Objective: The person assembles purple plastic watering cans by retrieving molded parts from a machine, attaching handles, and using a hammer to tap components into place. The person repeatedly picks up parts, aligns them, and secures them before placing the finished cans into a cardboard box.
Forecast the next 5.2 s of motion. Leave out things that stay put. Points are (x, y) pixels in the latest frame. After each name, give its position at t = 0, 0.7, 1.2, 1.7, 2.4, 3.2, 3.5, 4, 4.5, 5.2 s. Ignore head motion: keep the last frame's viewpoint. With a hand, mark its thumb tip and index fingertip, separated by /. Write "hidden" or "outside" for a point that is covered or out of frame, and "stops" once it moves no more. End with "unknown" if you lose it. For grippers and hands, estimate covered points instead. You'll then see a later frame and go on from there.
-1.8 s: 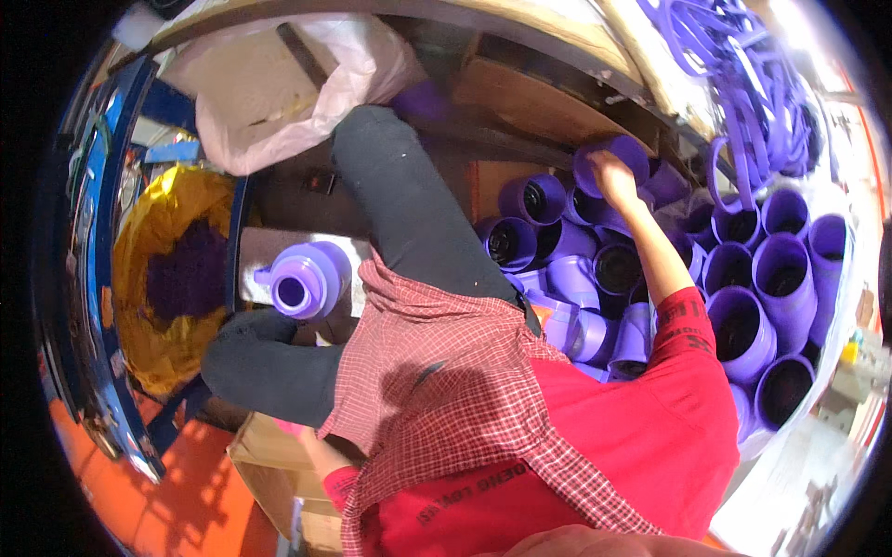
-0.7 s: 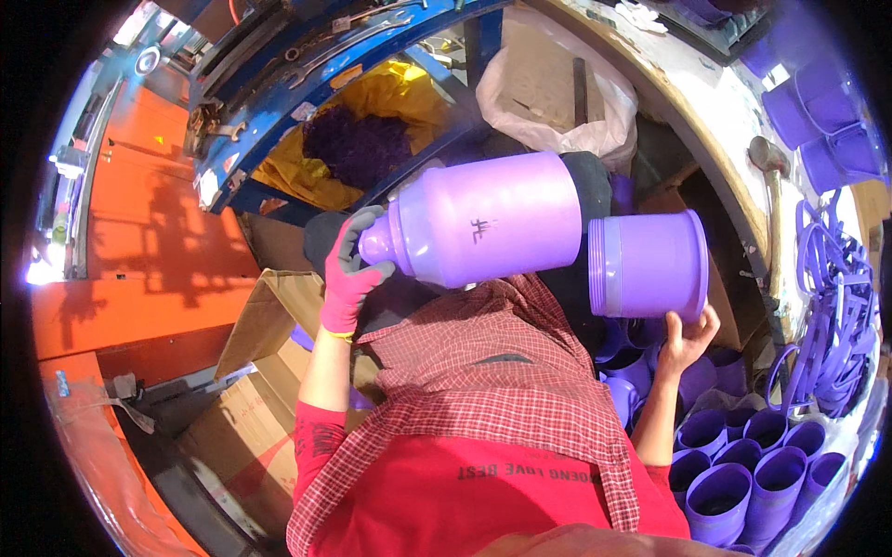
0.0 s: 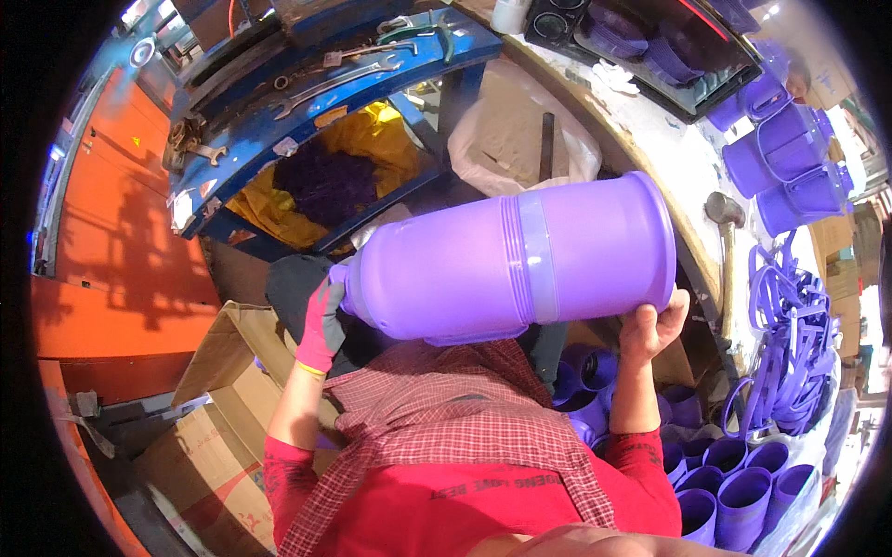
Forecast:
purple plastic jug body: (439, 274) (433, 248) (405, 242) (371, 228) (383, 246) (365, 234) (378, 243) (434, 330) (391, 189) (472, 356)
purple cylindrical base: (596, 251) (594, 247) (584, 234) (566, 202) (554, 255) (545, 221) (566, 244) (587, 353) (524, 236) hidden
left hand: (342, 288)/(350, 265) (320, 246)/(331, 217) (331, 235)/(335, 223) (243, 249)/(260, 228) (255, 237)/(273, 217) (245, 245)/(263, 219) (237, 267)/(240, 223) (278, 337)/(306, 256) (231, 138)/(247, 109) (396, 300)/(413, 282)
right hand: (644, 307)/(656, 308) (630, 286)/(633, 298) (622, 304)/(621, 297) (629, 266)/(623, 258) (704, 252)/(666, 177) (593, 280)/(589, 256) (578, 200)/(560, 205) (506, 297)/(491, 294) (753, 307)/(757, 302) (515, 276)/(490, 271)

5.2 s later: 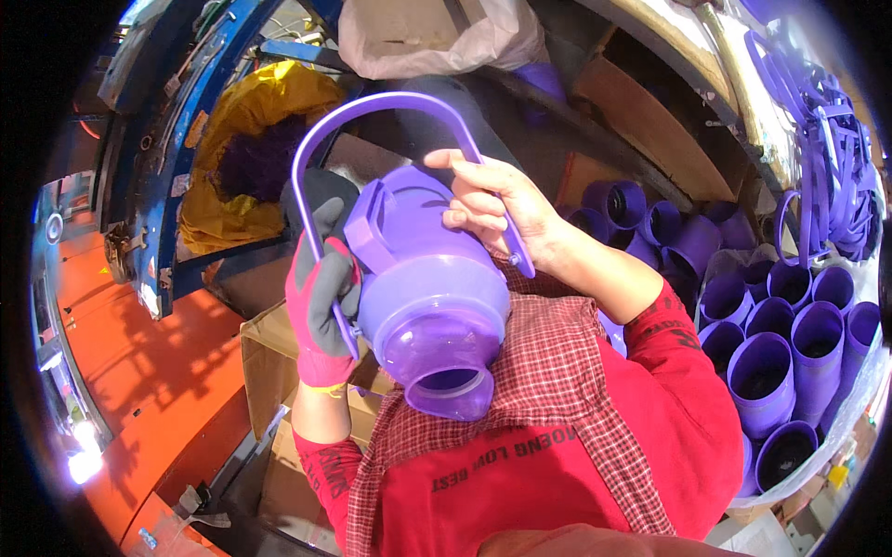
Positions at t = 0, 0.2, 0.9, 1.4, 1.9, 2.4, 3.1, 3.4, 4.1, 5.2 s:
purple plastic jug body: (425, 278) (425, 287) (478, 251) (479, 233) hidden hidden hidden hidden hidden hidden
purple U-shaped handle: (397, 100) (379, 105) (358, 132) (351, 133) outside hidden hidden hidden hidden hidden
purple plastic jug body: hidden hidden hidden hidden hidden hidden hidden hidden (257, 279) (325, 198)
purple plastic jug body: hidden hidden hidden hidden hidden hidden (393, 252) outside hidden hidden
left hand: (328, 256)/(345, 222) (327, 284)/(333, 239) (371, 269)/(362, 242) (372, 233)/(325, 211) (314, 329)/(312, 324) (276, 318)/(271, 315) (348, 283)/(366, 279) unknown
right hand: (446, 156)/(421, 163) (445, 180)/(419, 177) (478, 156)/(448, 156) (440, 171)/(410, 99) unknown

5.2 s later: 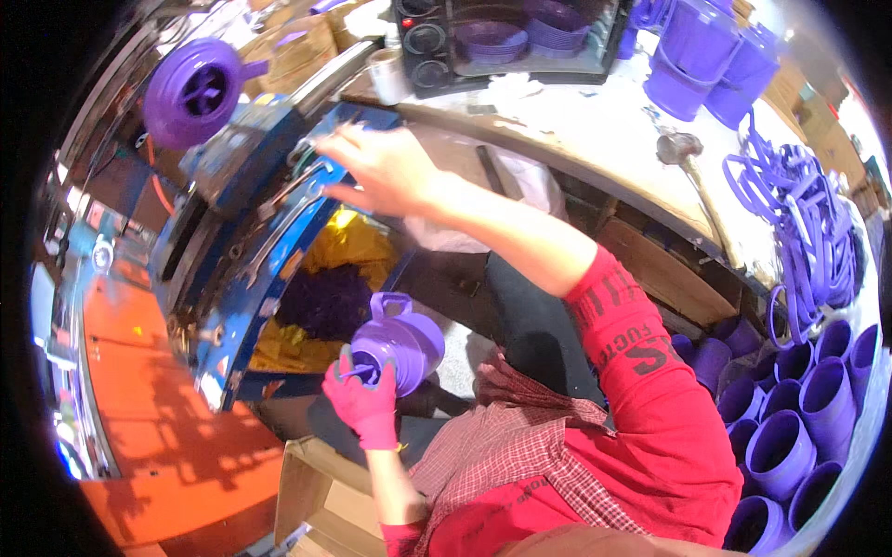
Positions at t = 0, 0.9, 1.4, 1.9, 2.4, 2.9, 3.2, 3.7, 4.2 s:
purple plastic jug body: (396, 351) (430, 338) (433, 336) (436, 337) (435, 340) (435, 340) (438, 342) (371, 308) (401, 329)
dark metal pipe: (491, 170) (465, 185) (404, 328) (416, 304) (431, 302) (414, 314) (406, 306) (460, 232) (499, 191)
left hand: (392, 370)/(346, 352) (451, 354)/(405, 339) (459, 342)/(411, 329) (458, 345)/(416, 333) (454, 351)/(409, 333) (454, 350)/(419, 334) (459, 357)/(418, 340) (423, 333)/(410, 307) (429, 352)/(389, 326)
right hand: (329, 185)/(326, 136) (483, 201)/(477, 177) (411, 300)/(425, 297) (395, 288)/(410, 290) (430, 271)/(442, 277) (400, 291)/(414, 293) (392, 292)/(406, 292) (449, 242)/(448, 234) (451, 180)/(449, 178)

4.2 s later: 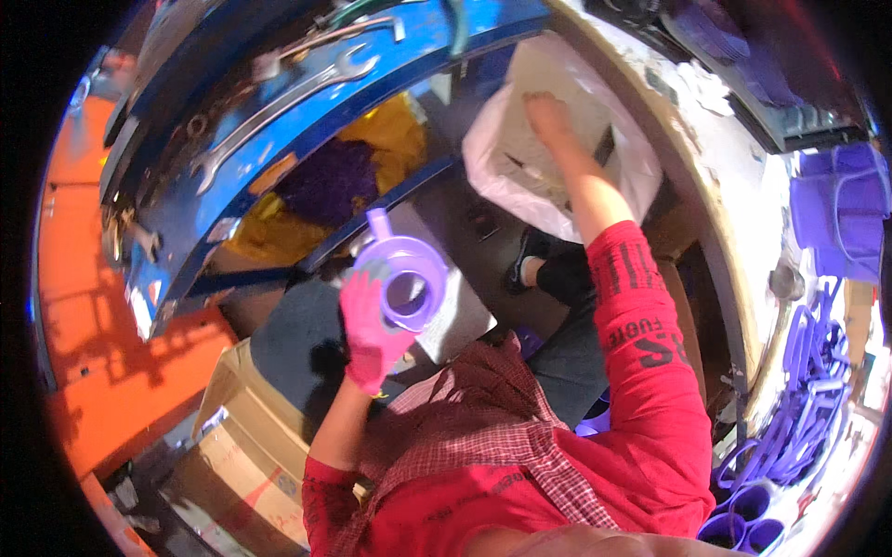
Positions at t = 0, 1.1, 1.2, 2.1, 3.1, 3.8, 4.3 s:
purple plastic jug body: (400, 278) (398, 407) (399, 402) (439, 309) (427, 311) (424, 313) (428, 323)
translucent purple collar ring: hidden hidden hidden (724, 42) (427, 308) (423, 310) (431, 320)
left hand: (421, 316)/(386, 270) (458, 367)/(423, 331) (458, 366)/(423, 330) (444, 330)/(398, 287) (436, 354)/(395, 303) (426, 346)/(395, 302) (308, 340)/(304, 329)
right hand: (535, 108)/(534, 104) (452, 383)/(437, 363) (451, 381)/(435, 360) (723, 38)/(724, 38) (459, 342)/(456, 276) (463, 328)/(456, 274) (663, 325)/(707, 291)

